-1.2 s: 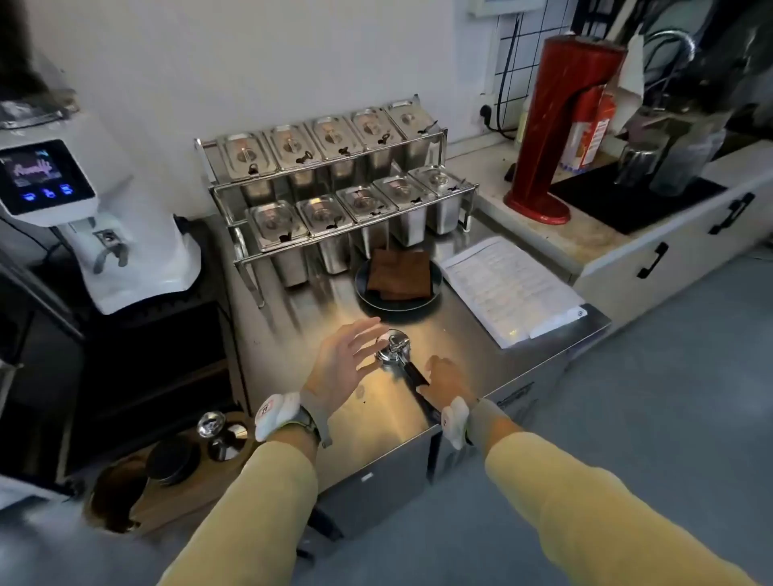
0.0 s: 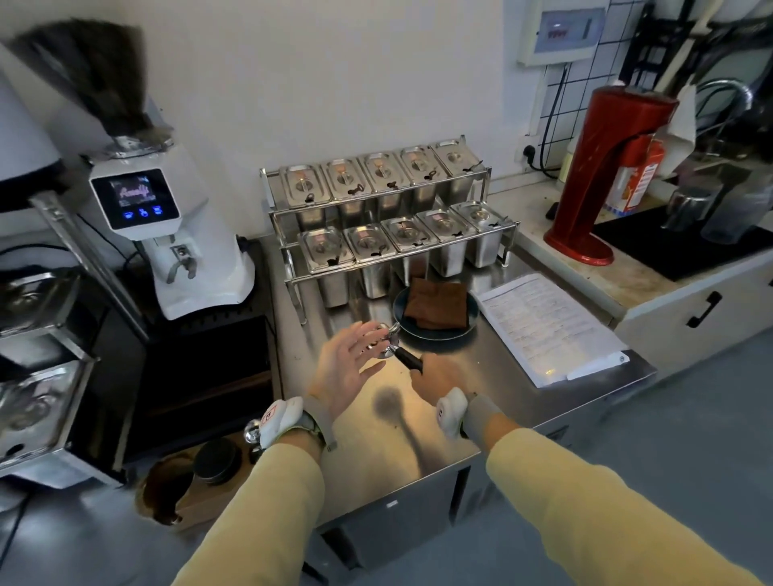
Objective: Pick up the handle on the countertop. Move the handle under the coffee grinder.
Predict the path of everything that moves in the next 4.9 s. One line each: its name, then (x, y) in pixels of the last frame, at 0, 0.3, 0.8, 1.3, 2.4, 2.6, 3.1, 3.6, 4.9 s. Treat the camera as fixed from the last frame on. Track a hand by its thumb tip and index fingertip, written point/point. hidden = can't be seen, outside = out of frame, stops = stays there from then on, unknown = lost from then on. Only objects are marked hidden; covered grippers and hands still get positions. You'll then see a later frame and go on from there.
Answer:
steel portafilter with black handle: (397, 350) (341, 330) (188, 302) (143, 285) (158, 277) (160, 276) (166, 278) stops
left hand: (362, 326)/(382, 324) (304, 293)/(330, 290) (135, 290)/(175, 282) (34, 267)/(78, 265) (72, 252)/(107, 253) (81, 256)/(116, 256) (88, 261)/(121, 260) stops
right hand: (417, 368)/(424, 369) (352, 344)/(357, 359) (192, 317)/(195, 324) (149, 295)/(135, 305) (167, 290)/(151, 297) (169, 289)/(154, 296) (176, 298)/(158, 303) (178, 296)/(160, 303) (165, 293)/(178, 307)

